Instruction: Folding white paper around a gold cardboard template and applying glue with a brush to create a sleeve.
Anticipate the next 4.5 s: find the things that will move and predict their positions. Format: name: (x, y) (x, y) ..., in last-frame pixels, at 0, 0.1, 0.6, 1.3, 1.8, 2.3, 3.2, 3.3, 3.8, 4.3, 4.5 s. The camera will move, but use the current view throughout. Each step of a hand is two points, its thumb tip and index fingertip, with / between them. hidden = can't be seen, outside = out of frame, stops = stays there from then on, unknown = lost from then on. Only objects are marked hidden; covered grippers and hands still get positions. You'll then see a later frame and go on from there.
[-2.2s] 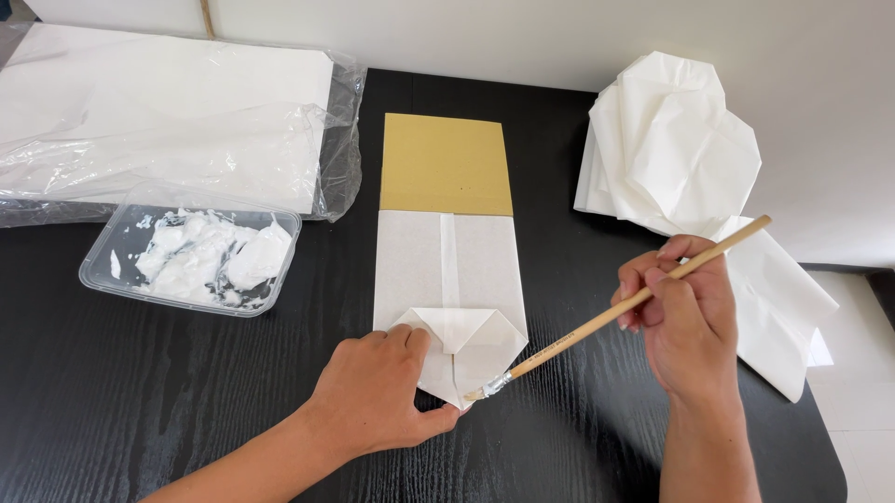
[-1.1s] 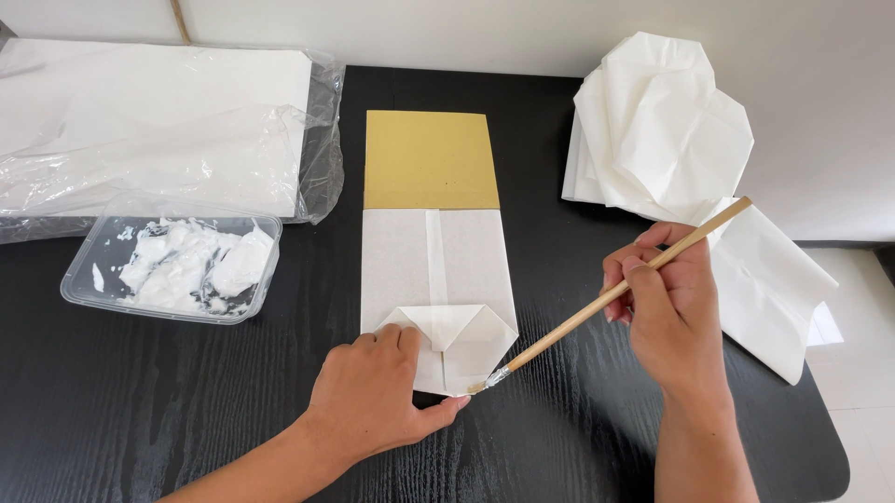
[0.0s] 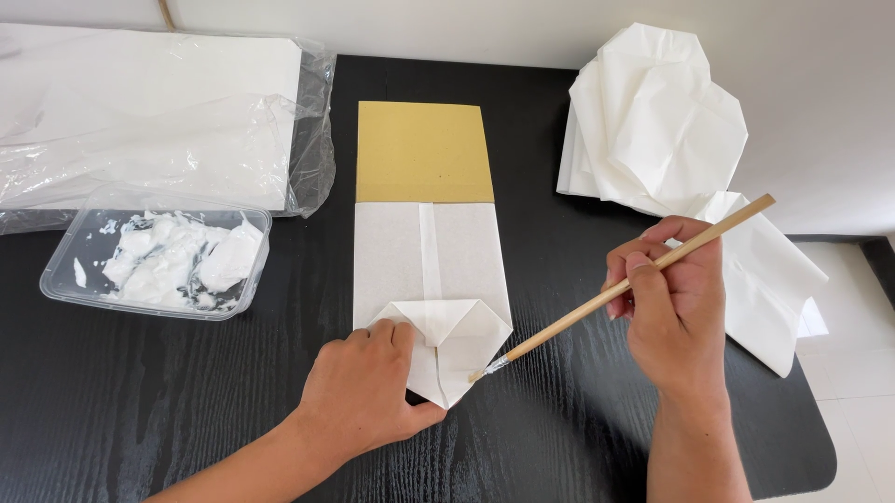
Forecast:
wooden glue brush: (621, 288) (629, 285) (556, 248) (320, 216) (278, 198) stops
left hand: (446, 408)/(398, 350) (444, 411)/(398, 349) (442, 406)/(403, 346) (426, 384)/(402, 347) (406, 377)/(385, 367) (403, 370)/(384, 366) (384, 379)/(380, 370) (384, 380)/(380, 369) (389, 412)/(375, 375) outside/(361, 463) outside/(306, 463)
right hand: (644, 257)/(653, 243) (649, 256)/(659, 241) (613, 239)/(616, 240) (306, 195)/(320, 196) (465, 360)/(473, 319) (460, 374)/(475, 354) (421, 348)/(471, 353) (417, 353)/(471, 354) (423, 343)/(472, 347) (435, 345)/(482, 357) (431, 346)/(476, 356)

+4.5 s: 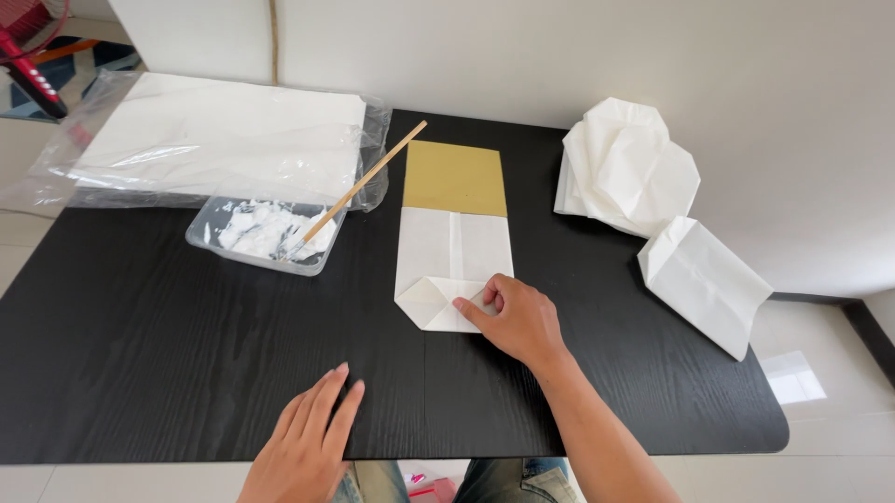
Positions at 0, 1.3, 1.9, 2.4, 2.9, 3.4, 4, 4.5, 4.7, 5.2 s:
white paper sleeve: (454, 268) (458, 262) (456, 258) (455, 265) (454, 285) (455, 291) (460, 286) (530, 174) (533, 158) (530, 156)
gold cardboard template: (454, 180) (454, 180) (454, 180) (454, 180) (454, 180) (454, 180) (460, 177) (653, 56) (669, 42) (662, 52)
left hand: (342, 449)/(358, 385) (397, 390)/(391, 324) (437, 301)/(441, 270) (449, 321)/(438, 334) (465, 421)/(459, 357) (477, 391)/(469, 352) (474, 408)/(457, 345) (462, 269)/(467, 265) (471, 234)/(471, 235) (466, 224)/(472, 233)
right hand: (459, 303)/(493, 313) (490, 237)/(509, 247) (483, 293)/(480, 276) (470, 323)/(476, 319) (472, 341)/(478, 324) (470, 206)/(520, 202) (484, 190)/(497, 196) (666, 113)/(668, 120) (677, 109)/(684, 110) (669, 111)/(674, 114)

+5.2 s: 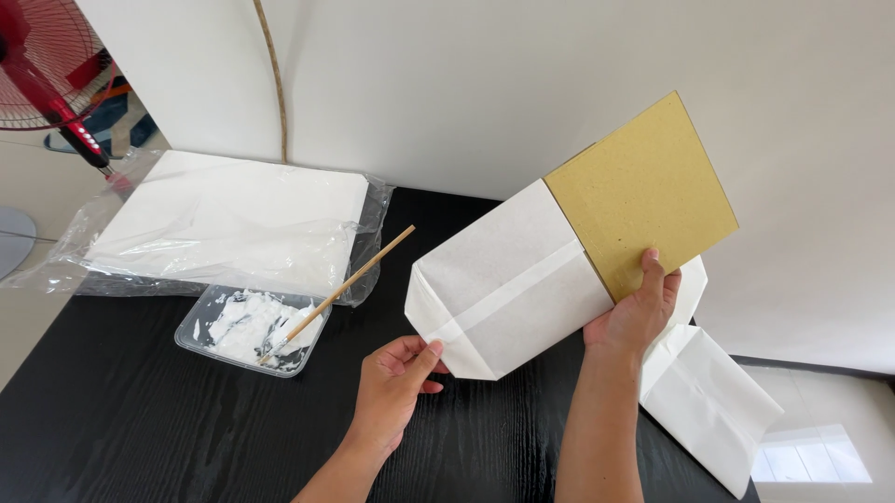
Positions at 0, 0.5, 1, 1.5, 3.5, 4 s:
white paper sleeve: (505, 285) (485, 311) (456, 329) (469, 340) (423, 465) (685, 250)
gold cardboard template: (639, 197) (588, 204) (550, 219) (563, 234) (465, 307) (465, 307)
left hand: (439, 344)/(447, 350) (428, 379)/(433, 391) (404, 401)/(409, 419) (413, 413)/(418, 425) outside/(353, 475) (438, 480)/(445, 459)
right hand: (649, 251)/(654, 253) (611, 247)/(617, 246) (581, 250)/(589, 239) (584, 252)/(592, 241) (494, 444)/(463, 383) (697, 301)/(705, 301)

